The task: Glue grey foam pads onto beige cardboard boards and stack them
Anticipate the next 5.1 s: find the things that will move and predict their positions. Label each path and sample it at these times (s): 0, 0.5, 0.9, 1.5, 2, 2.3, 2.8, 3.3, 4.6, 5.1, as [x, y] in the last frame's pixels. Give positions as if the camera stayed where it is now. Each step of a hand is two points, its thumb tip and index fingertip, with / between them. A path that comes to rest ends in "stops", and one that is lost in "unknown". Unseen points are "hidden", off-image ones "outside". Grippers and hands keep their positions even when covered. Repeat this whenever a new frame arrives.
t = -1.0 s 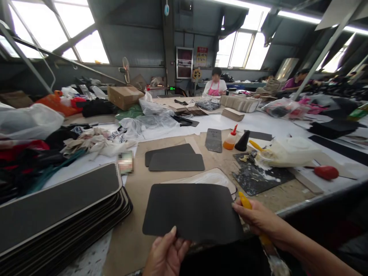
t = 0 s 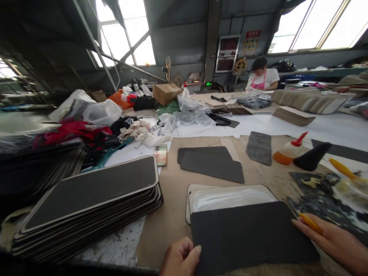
grey foam pad: [253, 236] [241, 214] [233, 215] [232, 214] [235, 214] [235, 215] [234, 220] [231, 224] [212, 210] [249, 211]
beige cardboard board: [236, 199] [236, 199] [236, 199] [236, 199] [240, 215] [242, 218] [241, 227] [238, 229] [233, 220] [308, 243]
yellow-handled glue brush: [312, 225] [290, 203] [284, 203] [279, 200] [286, 207] [290, 207] [290, 209] [291, 211] [280, 209] [303, 198]
left hand: [202, 243]/[193, 260] [198, 217]/[195, 232] [197, 219]/[192, 236] [195, 218]/[193, 232] [192, 220]/[193, 226] [195, 216]/[194, 224] [195, 216]/[184, 221] [194, 218]/[185, 225] unknown
right hand: [296, 224]/[294, 224] [279, 202]/[283, 207] [277, 202]/[280, 206] [274, 201]/[277, 205] [285, 208]/[288, 216] [286, 207]/[287, 212] unknown

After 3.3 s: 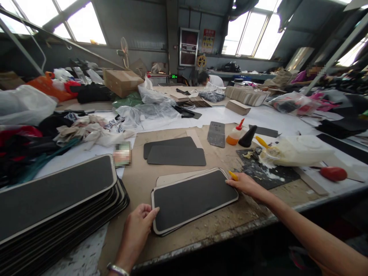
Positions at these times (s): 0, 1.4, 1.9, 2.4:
grey foam pad: [195, 199] [179, 194] [205, 184] [182, 195]
beige cardboard board: [195, 201] [190, 195] [232, 192] [186, 202]
yellow-handled glue brush: [235, 177] [228, 177] [238, 164] [247, 177]
right hand: [227, 181]/[233, 185] [219, 184]/[230, 189] [229, 170]/[238, 175] [226, 175]/[236, 183]

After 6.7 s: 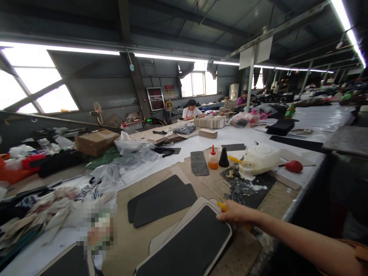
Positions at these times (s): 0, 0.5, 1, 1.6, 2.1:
grey foam pad: [189, 249] [187, 250] [184, 264] [189, 254] [187, 260]
beige cardboard board: [189, 250] [187, 252] [184, 267] [190, 257] [188, 263]
right hand: [219, 218]/[224, 220] [221, 223]/[226, 223] [220, 223]/[227, 224] stops

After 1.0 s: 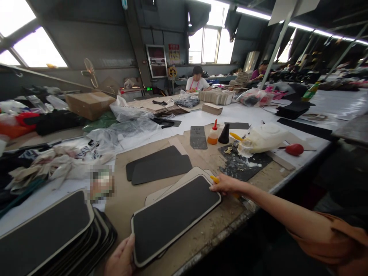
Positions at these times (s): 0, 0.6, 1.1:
grey foam pad: [175, 215] [180, 209] [178, 213]
beige cardboard board: [175, 217] [181, 211] [178, 215]

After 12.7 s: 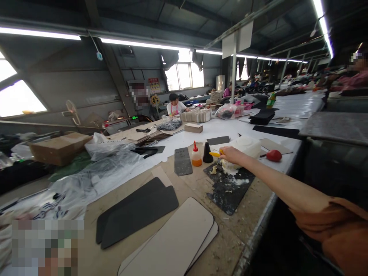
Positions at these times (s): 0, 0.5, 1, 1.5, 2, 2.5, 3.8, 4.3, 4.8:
yellow-handled glue brush: [219, 156] [216, 157] [206, 181] [186, 229] [165, 247] [185, 220] [202, 263] outside [180, 230]

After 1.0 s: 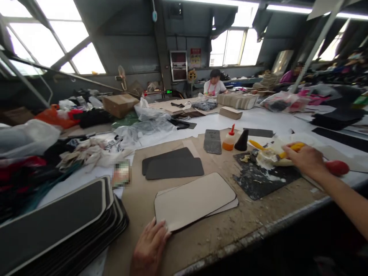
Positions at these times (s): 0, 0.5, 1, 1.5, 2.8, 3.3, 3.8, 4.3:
yellow-handled glue brush: [242, 161] [218, 188] [197, 192] [214, 183] [227, 214] [188, 211] [210, 188] [239, 187]
left hand: [164, 235]/[167, 228] [165, 249]/[168, 243] [157, 254]/[165, 247] [160, 257]/[165, 248] stops

